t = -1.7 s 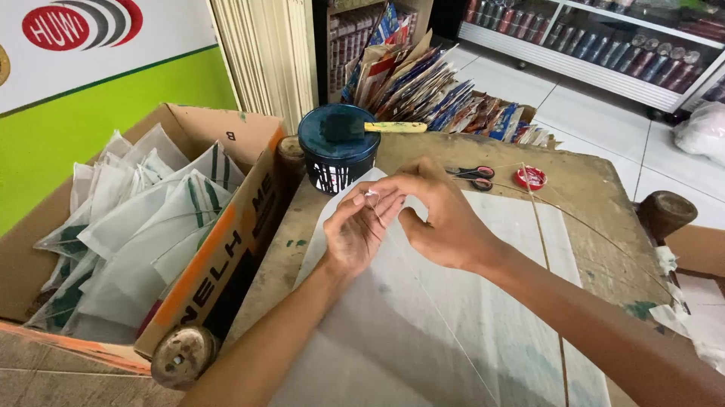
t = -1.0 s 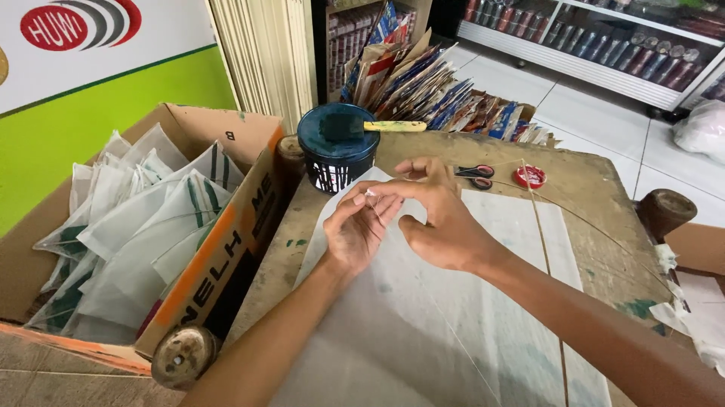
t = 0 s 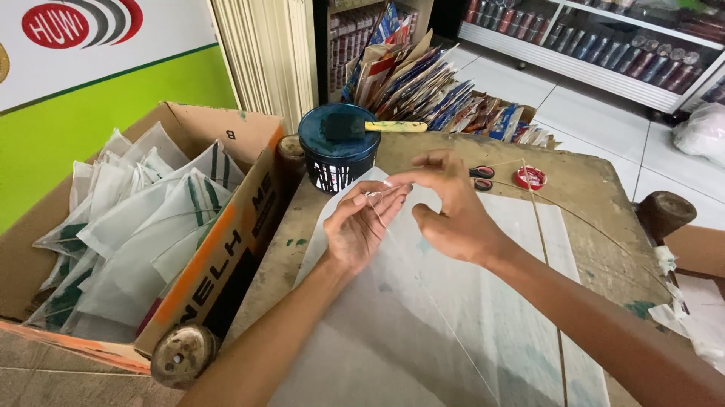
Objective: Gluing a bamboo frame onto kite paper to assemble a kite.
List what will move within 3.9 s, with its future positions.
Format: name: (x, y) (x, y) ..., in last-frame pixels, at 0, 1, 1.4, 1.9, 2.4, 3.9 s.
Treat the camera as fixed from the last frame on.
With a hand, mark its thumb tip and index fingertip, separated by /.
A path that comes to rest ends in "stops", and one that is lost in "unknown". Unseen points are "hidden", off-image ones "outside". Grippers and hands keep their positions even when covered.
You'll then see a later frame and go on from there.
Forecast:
bamboo kite frame with string: (547, 260) (524, 271) (510, 272) (510, 269) (482, 267) (486, 275)
left hand: (362, 196)/(382, 187) (344, 197)/(371, 180) (347, 198)/(375, 186) (466, 191)/(460, 174) (544, 194)/(551, 148) (536, 172)/(557, 151)
right hand: (426, 214)/(389, 182) (570, 195)/(558, 172) (548, 194)/(539, 183) (548, 192)/(544, 177) (546, 192)/(541, 180) (583, 229)/(577, 203)

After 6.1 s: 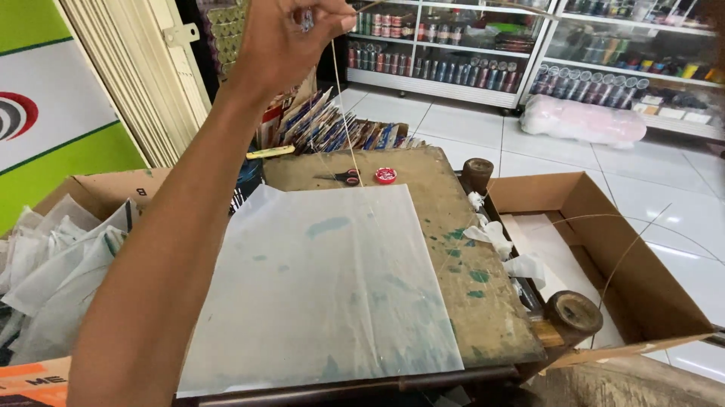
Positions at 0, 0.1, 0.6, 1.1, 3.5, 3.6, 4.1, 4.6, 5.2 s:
bamboo kite frame with string: (341, 102) (336, 101) (313, 128) (311, 136) (327, 189) (327, 198) (336, 230) (334, 247) (332, 249)
left hand: (351, 13)/(350, 12) (344, 13)/(343, 10) (290, 35)/(287, 30) (280, 56)/(277, 49) (273, 121)/(286, 120) (276, 122)/(290, 124) (338, 229)/(333, 222) (333, 247)/(333, 247) (321, 246)/(332, 248)

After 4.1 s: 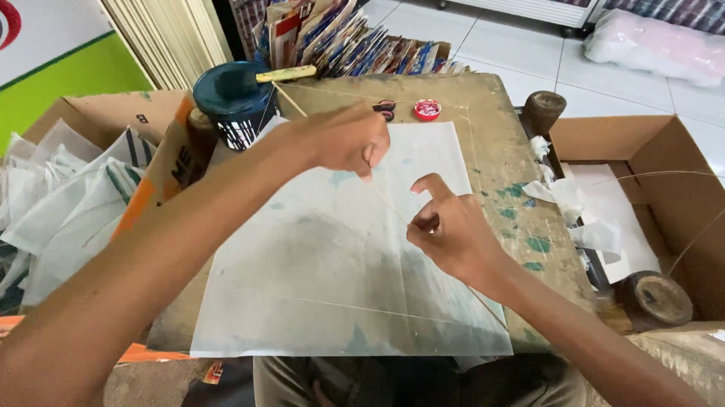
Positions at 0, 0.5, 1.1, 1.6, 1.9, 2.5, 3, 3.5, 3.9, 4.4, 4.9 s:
bamboo kite frame with string: (368, 181) (365, 202) (363, 204) (364, 213) (363, 217) (366, 218) (361, 218) (362, 223) (365, 225) stops
left hand: (371, 178)/(365, 170) (364, 200)/(364, 200) (350, 199)/(362, 202) (351, 209)/(356, 215) (351, 212)/(353, 217) (351, 211)/(355, 220) (343, 207)/(343, 217) (345, 215)/(347, 223) (346, 217)/(349, 226) (348, 218)/(349, 226) (348, 223)/(351, 230)
right hand: (412, 231)/(412, 199) (404, 239)/(401, 206) (403, 248)/(401, 213) (406, 256)/(401, 222) (407, 257)/(402, 225) (415, 263)/(405, 231) (430, 278)/(416, 246) (438, 286)/(424, 256) (438, 285)/(425, 258) (441, 289)/(426, 257) (439, 291)/(425, 258)

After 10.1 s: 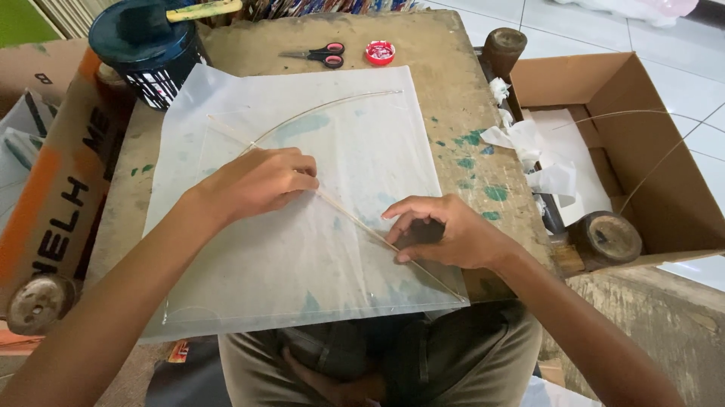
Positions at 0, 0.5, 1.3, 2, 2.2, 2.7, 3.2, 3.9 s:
right hand: (395, 259)/(378, 221) (398, 261)/(377, 224) (413, 269)/(389, 243) (432, 276)/(403, 247) (436, 279)/(405, 250) (440, 289)/(413, 265) (448, 297)/(418, 262) (455, 305)/(420, 262)

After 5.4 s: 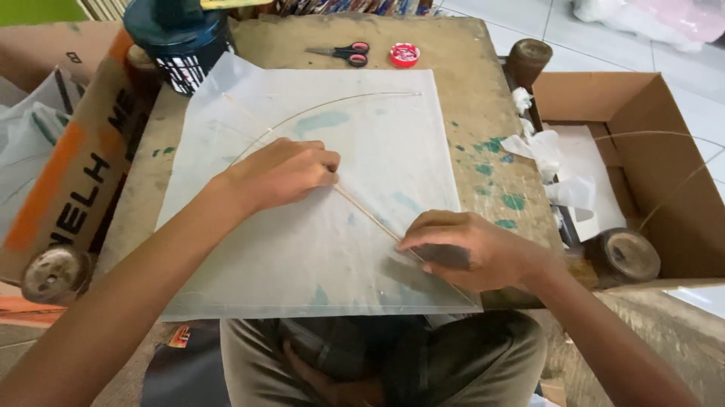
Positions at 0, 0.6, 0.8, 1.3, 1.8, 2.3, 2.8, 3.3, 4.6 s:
right hand: (427, 264)/(392, 248) (385, 221)/(360, 206) (384, 219)/(359, 210) (384, 218)/(359, 213) (380, 225)/(359, 222) (384, 222)/(364, 216) (382, 226)/(361, 217) (396, 209)/(379, 194) (377, 171)/(361, 142)

